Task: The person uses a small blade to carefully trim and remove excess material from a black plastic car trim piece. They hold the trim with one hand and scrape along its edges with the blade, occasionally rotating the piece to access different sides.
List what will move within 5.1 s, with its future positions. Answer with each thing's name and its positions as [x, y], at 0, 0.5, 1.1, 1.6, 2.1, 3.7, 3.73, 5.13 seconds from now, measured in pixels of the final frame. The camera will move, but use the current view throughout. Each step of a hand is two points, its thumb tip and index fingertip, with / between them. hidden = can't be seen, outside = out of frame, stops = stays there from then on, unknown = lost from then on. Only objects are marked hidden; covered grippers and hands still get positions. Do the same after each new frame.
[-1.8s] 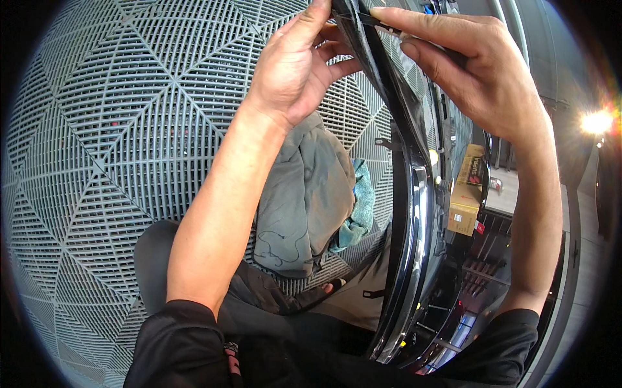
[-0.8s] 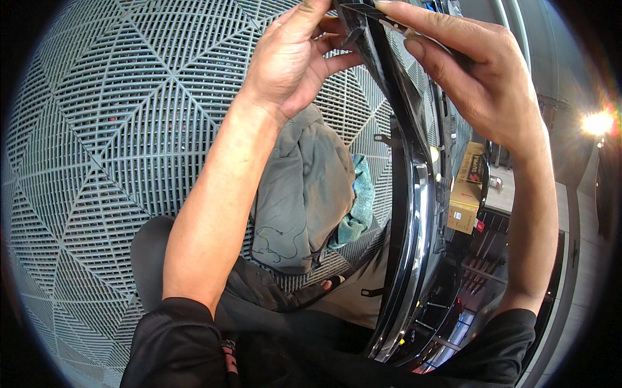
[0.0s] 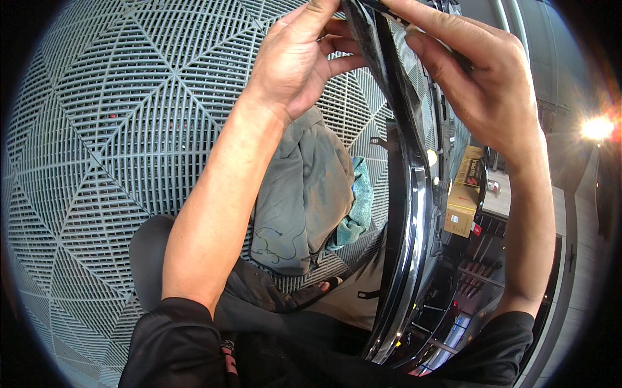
small utility knife: [408, 25] [410, 27] [409, 27] [409, 31] [407, 36] [411, 36] [411, 36] [407, 47]
right hand: [419, 41]/outside [418, 38]/outside [427, 43]/[390, 2] [421, 45]/[381, 2] [428, 56]/[391, 11] [423, 56]/[392, 4] [424, 56]/[393, 4] [424, 67]/[393, 14]

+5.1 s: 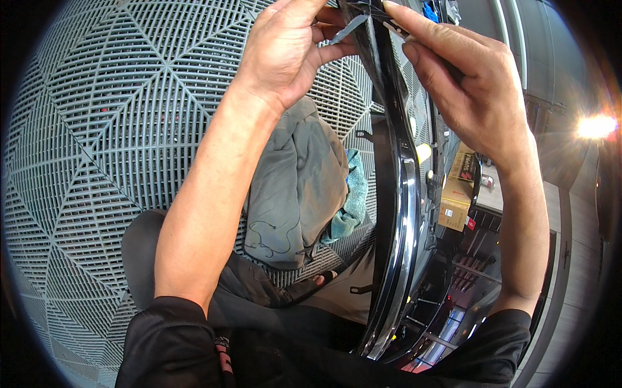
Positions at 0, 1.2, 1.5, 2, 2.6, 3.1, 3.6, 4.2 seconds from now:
small utility knife: [405, 36] [407, 49] [407, 53] [406, 64] [411, 60] [409, 67] [415, 64] [459, 72]
thin strip of excess film: [348, 29] [338, 27] [336, 26] [331, 27] stops
right hand: [422, 57]/[392, 3] [418, 68]/[389, 14] [418, 73]/[391, 22] [413, 77]/[384, 33] [421, 76]/[395, 34] [418, 80]/[391, 39] [430, 81]/[399, 42] [464, 93]/[445, 44]

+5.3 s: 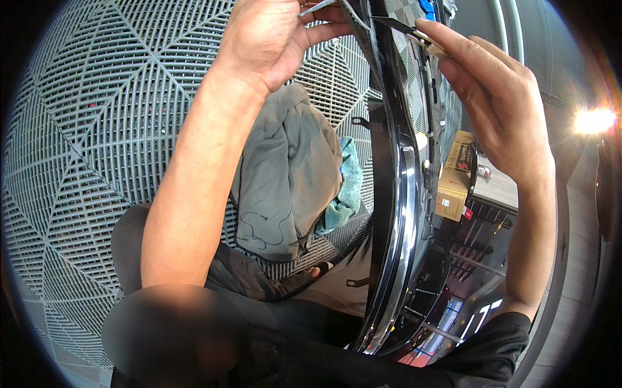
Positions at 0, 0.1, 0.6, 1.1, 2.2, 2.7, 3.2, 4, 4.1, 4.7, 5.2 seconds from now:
small utility knife: [430, 45] [424, 42] [416, 40] [413, 41] [410, 49] [409, 55] [409, 64] [408, 74] [409, 75] [408, 81] [407, 86]
right hand: [449, 67]/[419, 25] [444, 62]/[411, 18] [443, 71]/[406, 15] [440, 70]/[400, 13] [432, 74]/[393, 26] [432, 79]/[392, 32] [430, 86]/[394, 40] [429, 97]/[392, 48] [430, 99]/[395, 52] [429, 104]/[397, 58] [427, 107]/[395, 62]

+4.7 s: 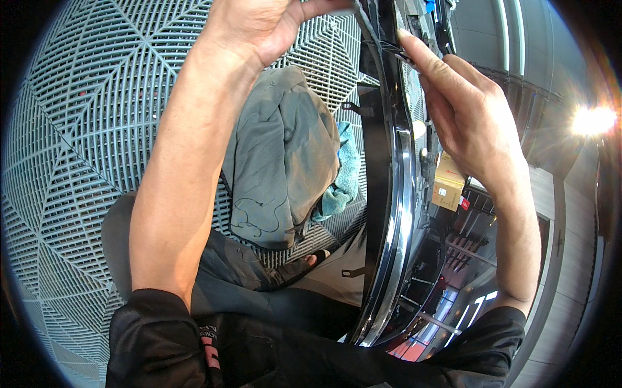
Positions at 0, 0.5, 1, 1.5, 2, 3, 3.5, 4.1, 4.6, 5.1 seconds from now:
black plastic car trim piece: [398, 138] [398, 138] [398, 139] [408, 138] stops
small utility knife: [411, 62] [410, 66] [410, 71] [421, 83] outside outside outside outside outside outside
right hand: [433, 86]/[400, 37] [430, 90]/[398, 41] [431, 91]/[398, 43] [442, 97]/[411, 47] [447, 14]/outside outside outside outside unknown

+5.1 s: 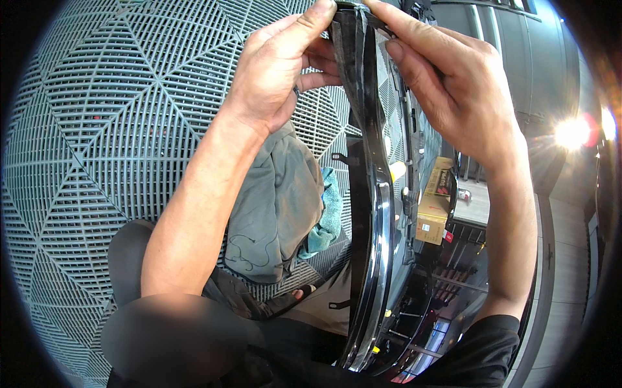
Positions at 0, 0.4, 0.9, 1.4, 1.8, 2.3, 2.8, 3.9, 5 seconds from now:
small utility knife: [388, 33] [390, 36] [393, 38] [395, 40] [396, 42] [408, 45] [411, 45] [398, 41] [392, 55]
right hand: [408, 56]/[383, 7] [406, 56]/[382, 4] [413, 59]/[386, 9] [420, 62]/[388, 14] [420, 59]/[382, 9] [424, 62]/[387, 11] [422, 58]/[406, 37] [405, 50]/[377, 26] [396, 69]/[377, 17]

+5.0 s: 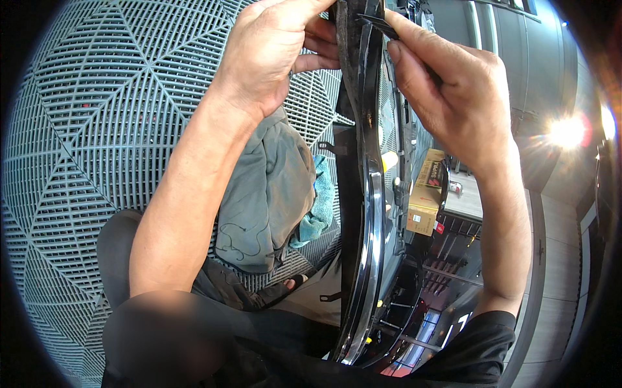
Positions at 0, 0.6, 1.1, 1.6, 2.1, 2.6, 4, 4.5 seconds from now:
small utility knife: [394, 35] [390, 37] [386, 42] [384, 44] [383, 46] [382, 53] [416, 66] [447, 91]
right hand: [398, 48]/outside [395, 58]/outside [385, 62]/[378, 17] [382, 62]/[373, 17] [380, 60]/[369, 12] [380, 70]/[374, 24] [409, 86]/[414, 57] [397, 84]/[422, 46]

